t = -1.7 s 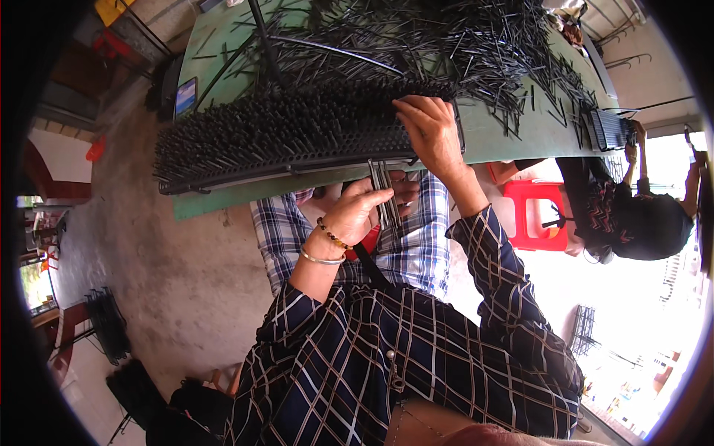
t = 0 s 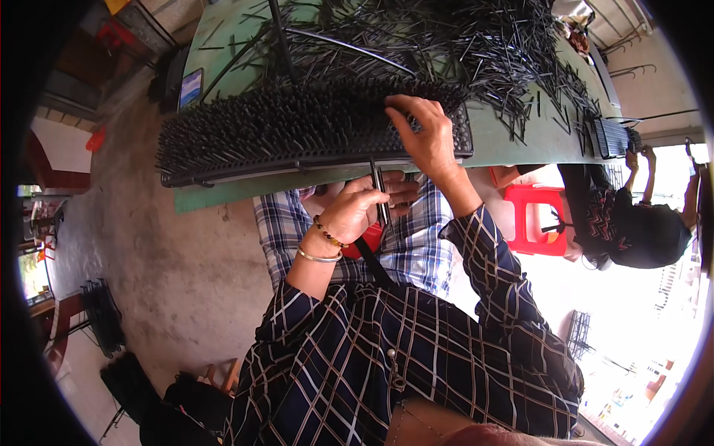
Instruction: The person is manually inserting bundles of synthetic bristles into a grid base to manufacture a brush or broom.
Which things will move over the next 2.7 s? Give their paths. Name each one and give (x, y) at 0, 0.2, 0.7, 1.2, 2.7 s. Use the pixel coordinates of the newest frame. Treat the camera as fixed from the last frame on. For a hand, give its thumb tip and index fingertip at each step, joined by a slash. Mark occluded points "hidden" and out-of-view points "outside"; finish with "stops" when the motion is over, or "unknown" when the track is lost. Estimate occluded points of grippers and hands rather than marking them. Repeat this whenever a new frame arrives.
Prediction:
bundle of black bristle sticks: (380, 193) (380, 194) (382, 195) (373, 109) (360, 112)
left hand: (386, 194)/(406, 178) (384, 193)/(407, 177) (383, 193)/(408, 187) (370, 183)/(384, 167) (371, 190)/(385, 176)
right hand: (396, 112)/(398, 99) (387, 121)/(389, 108) (381, 168)/(382, 172) (382, 111)/(381, 102) (369, 116)/(369, 101)

